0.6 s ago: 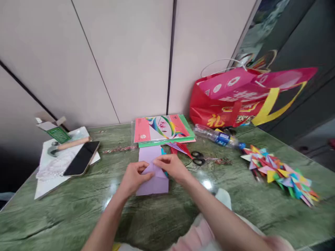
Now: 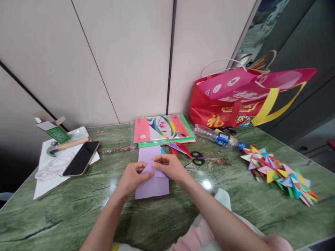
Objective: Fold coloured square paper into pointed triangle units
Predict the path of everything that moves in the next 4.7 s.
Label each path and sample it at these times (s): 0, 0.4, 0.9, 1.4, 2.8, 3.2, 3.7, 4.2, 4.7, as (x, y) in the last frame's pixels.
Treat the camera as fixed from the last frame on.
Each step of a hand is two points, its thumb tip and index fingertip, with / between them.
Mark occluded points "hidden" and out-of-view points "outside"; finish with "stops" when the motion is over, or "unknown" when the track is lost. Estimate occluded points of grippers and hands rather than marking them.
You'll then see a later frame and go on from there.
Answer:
lilac folded paper sheet: (152, 181) (153, 181) (154, 182) (153, 181) (151, 177) (153, 180) (153, 182) (139, 173) (151, 174)
left hand: (157, 174)/(154, 173) (156, 173)/(152, 173) (156, 174)/(151, 175) (156, 173)/(152, 173) (151, 167)/(149, 164) (157, 172)/(154, 169) (151, 165)/(149, 168) (136, 157)/(134, 159) (149, 166)/(146, 165)
right hand: (152, 165)/(153, 162) (154, 169)/(150, 163) (153, 169)/(150, 164) (152, 170)/(150, 164) (154, 162)/(154, 164) (155, 162)/(154, 165) (154, 168)/(153, 171) (160, 157)/(159, 159) (154, 165)/(152, 162)

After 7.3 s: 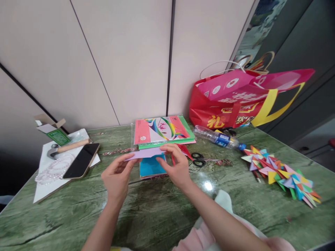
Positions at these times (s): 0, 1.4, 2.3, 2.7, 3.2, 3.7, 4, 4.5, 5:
lilac folded paper sheet: (148, 153) (153, 149) (151, 146) (151, 149) stops
left hand: (136, 159)/(132, 155) (148, 162)/(145, 155) (143, 159)/(142, 154) (145, 159)/(138, 145) (148, 160)/(145, 152) (149, 162)/(146, 153) (149, 162)/(146, 153) (149, 161)/(144, 151) (146, 161)/(142, 150)
right hand: (159, 157)/(160, 150) (154, 159)/(154, 160) (155, 159)/(157, 156) (155, 161)/(154, 162) (156, 165)/(148, 161) (154, 165)/(146, 163) (156, 165)/(148, 157) (154, 164)/(150, 157) (153, 161)/(156, 160)

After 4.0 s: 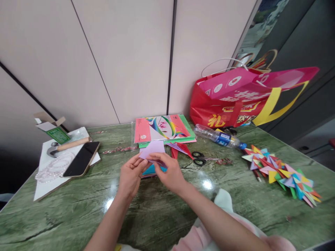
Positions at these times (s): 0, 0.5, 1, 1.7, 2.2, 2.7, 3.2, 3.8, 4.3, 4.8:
left hand: (150, 162)/(146, 152) (149, 160)/(145, 150) (147, 160)/(142, 149) (147, 159)/(143, 151) (148, 160)/(143, 150) (148, 160)/(140, 148) (148, 160)/(140, 148) (150, 161)/(141, 147) (151, 161)/(141, 148) (146, 160)/(142, 151)
right hand: (156, 164)/(149, 156) (154, 163)/(151, 156) (153, 160)/(156, 159) (154, 159)/(159, 159) (154, 160)/(159, 158) (152, 163)/(159, 154) (151, 164)/(157, 150) (151, 166)/(156, 154) (152, 165)/(156, 156) (156, 161)/(157, 151)

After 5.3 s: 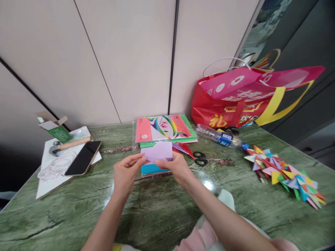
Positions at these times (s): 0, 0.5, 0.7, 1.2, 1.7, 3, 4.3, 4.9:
lilac folded paper sheet: (158, 152) (158, 152) (157, 153) (156, 154) (156, 154) (143, 150) (149, 173) (151, 173)
left hand: (147, 159)/(145, 154) (143, 154)/(146, 153) (148, 159)/(148, 156) (153, 164)/(150, 163) (153, 163)/(148, 165) (138, 157)/(134, 155) (150, 162)/(151, 162) (152, 162)/(153, 161)
right hand: (156, 163)/(157, 154) (157, 162)/(158, 154) (156, 164)/(157, 156) (154, 166)/(155, 155) (154, 165)/(156, 154) (165, 157)/(166, 149) (155, 162)/(150, 159) (156, 159)/(151, 159)

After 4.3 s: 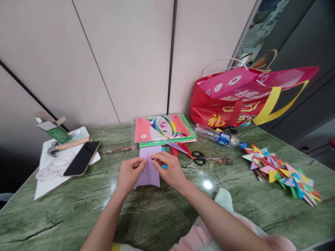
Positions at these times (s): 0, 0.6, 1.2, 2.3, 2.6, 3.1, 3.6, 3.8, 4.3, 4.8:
left hand: (149, 161)/(150, 161) (151, 161)/(151, 161) (151, 162)/(149, 161) (154, 165)/(150, 166) (153, 166)/(148, 166) (155, 167)/(151, 168) (154, 167)/(151, 169) (154, 168)/(152, 169) (152, 164)/(149, 165) (150, 162)/(147, 165)
right hand: (153, 162)/(148, 159) (155, 159)/(150, 159) (151, 163)/(151, 162) (150, 169)/(153, 164) (150, 167)/(154, 163) (152, 162)/(154, 161) (152, 161)/(154, 163) (152, 161)/(153, 163) (149, 164)/(153, 161) (148, 171)/(151, 167)

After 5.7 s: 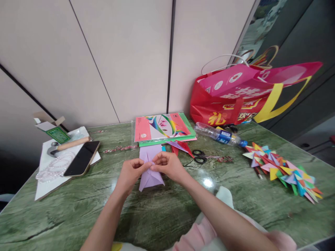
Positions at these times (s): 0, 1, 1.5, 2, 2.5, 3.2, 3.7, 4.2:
lilac folded paper sheet: (150, 174) (150, 174) (149, 176) (151, 178) (144, 174) (144, 171) (146, 170) (148, 167)
left hand: (153, 164)/(148, 170) (152, 163)/(150, 165) (151, 162)/(147, 166) (150, 160)/(145, 168) (140, 155)/(137, 160) (143, 156)/(141, 159) (149, 159)/(144, 165) (148, 158)/(149, 157)
right hand: (149, 169)/(154, 163) (148, 170)/(155, 168) (148, 167)/(153, 169) (148, 165)/(151, 168) (153, 167)/(153, 170) (148, 168)/(149, 165) (148, 168)/(149, 164) (151, 162)/(153, 158)

